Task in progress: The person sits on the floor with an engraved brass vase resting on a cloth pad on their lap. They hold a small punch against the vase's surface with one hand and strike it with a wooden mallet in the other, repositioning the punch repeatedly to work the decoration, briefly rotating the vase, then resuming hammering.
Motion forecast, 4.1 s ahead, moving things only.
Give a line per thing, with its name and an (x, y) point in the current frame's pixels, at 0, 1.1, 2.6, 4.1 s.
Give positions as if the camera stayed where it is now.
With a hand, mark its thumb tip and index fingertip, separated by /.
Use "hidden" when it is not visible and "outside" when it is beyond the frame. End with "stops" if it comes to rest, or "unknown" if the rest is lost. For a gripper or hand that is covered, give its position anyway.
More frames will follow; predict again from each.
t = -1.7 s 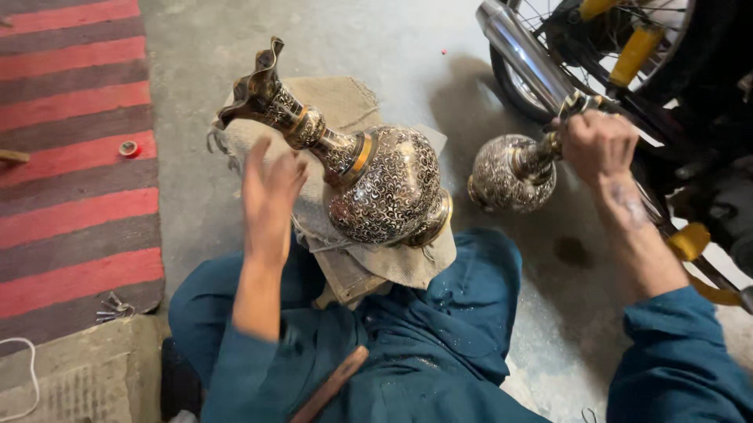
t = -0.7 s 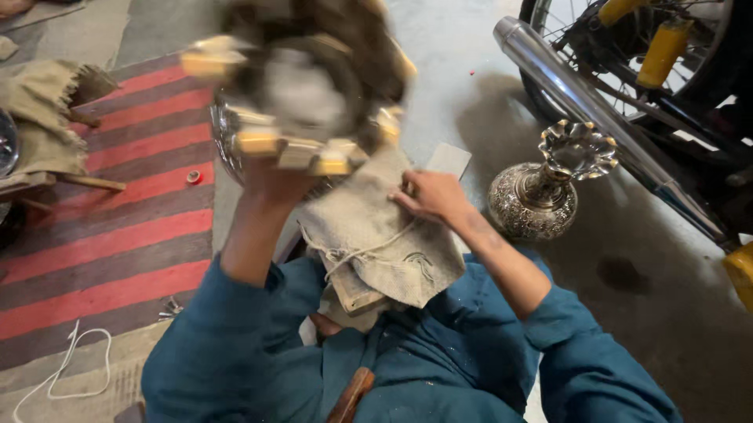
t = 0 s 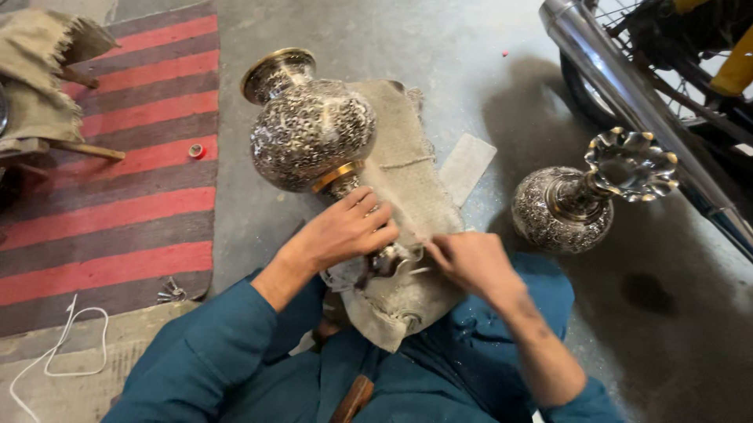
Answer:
loop of beige cord: (414, 261) (378, 254) (345, 128) (306, 83)
left hand: (377, 235)/(382, 228) (340, 289)/(346, 274) (286, 126)/(281, 145) (267, 74)/(265, 105)
right hand: (426, 248)/(434, 247) (397, 230)/(402, 226) (393, 109)/(404, 104) (368, 98)/(362, 79)

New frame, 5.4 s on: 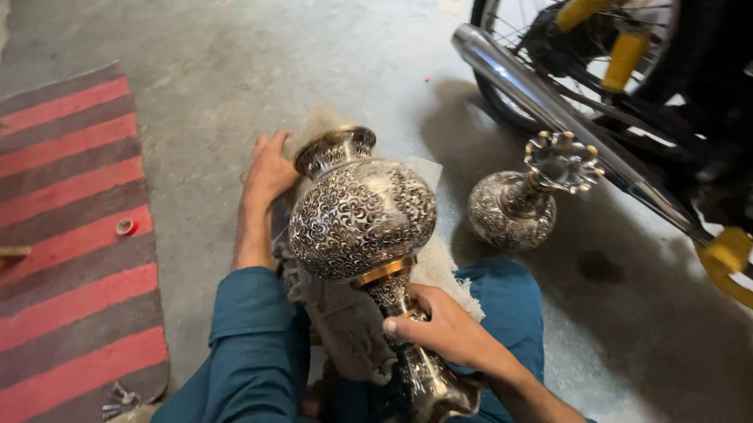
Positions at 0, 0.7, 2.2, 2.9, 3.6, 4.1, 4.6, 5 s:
large engraved brass vase: (376, 253) (369, 250) (362, 236) stops
dark wooden mallet stick: outside outside outside outside outside outside (267, 347) (269, 299)
small metal punch with red tape: hidden hidden hidden hidden (392, 172) (344, 197) stops
beige burlap cloth pad: (353, 288) (383, 281) stops
left hand: (314, 163)/(296, 128) (292, 139)/(311, 146) (315, 121)/(332, 132) (325, 126)/(334, 149) outside/(291, 416) outside/(281, 414) (313, 362)/(256, 345) (277, 342)/(223, 294)
right hand: (391, 324)/(391, 305) (389, 305)/(387, 295) (372, 261)/(369, 259) (430, 231)/(432, 226) (398, 178)/(381, 158) (353, 211)/(338, 198) stops

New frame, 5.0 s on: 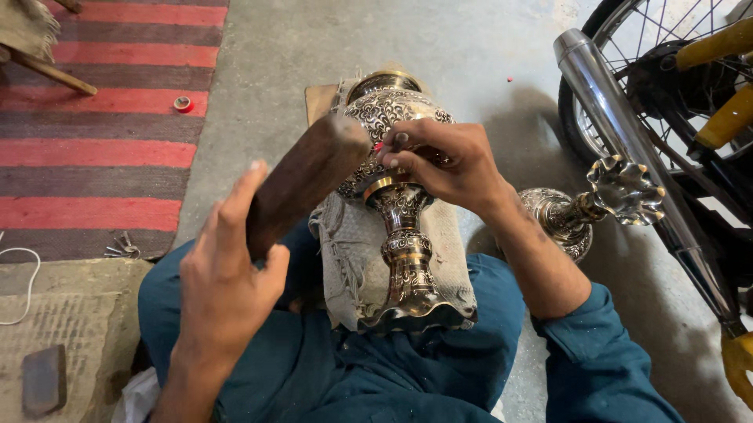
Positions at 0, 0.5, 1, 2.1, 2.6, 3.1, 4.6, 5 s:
dark wooden mallet stick: (288, 194) (281, 180) (280, 181) (285, 153) (269, 173) (277, 163) (225, 175) (270, 172)
small metal punch with red tape: (391, 143) hidden hidden (383, 145) (380, 147) (378, 150) stops
left hand: (277, 244)/(251, 167) (261, 195)/(286, 121) (275, 200)/(278, 116) (267, 181)/(260, 110) (259, 178)/(269, 123) (251, 178)/(252, 124) (256, 198)/(237, 139) (255, 193)/(241, 138)
right hand: (393, 157)/(388, 135) (391, 155)/(388, 146) (392, 155)/(388, 144) (387, 158)/(381, 143) (384, 164)/(381, 149) (382, 162)/(371, 143) stops

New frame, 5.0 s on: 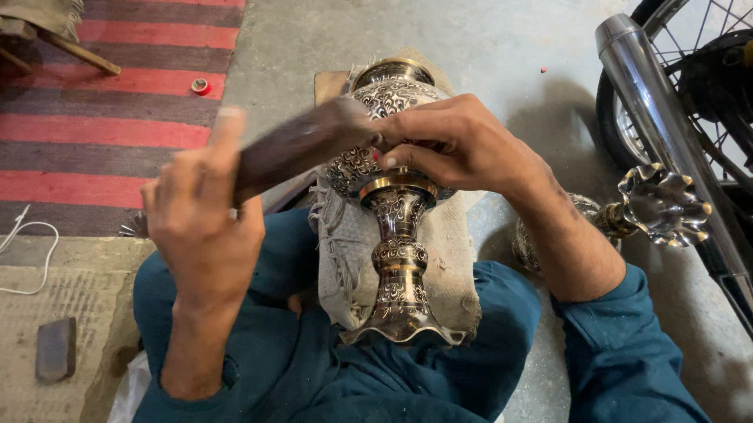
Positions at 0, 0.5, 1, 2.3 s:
dark wooden mallet stick: (261, 165) (247, 161) (273, 167) (252, 215)
small metal punch with red tape: (376, 147) (379, 140) (381, 149) (425, 134)
left hand: (254, 183)/(236, 126) (267, 205)/(223, 139) (261, 196)/(250, 123) (306, 248)/(276, 210)
right hand: (390, 162)/(372, 135) (386, 159)/(372, 125) (391, 159)/(378, 138) (425, 150)/(421, 123)

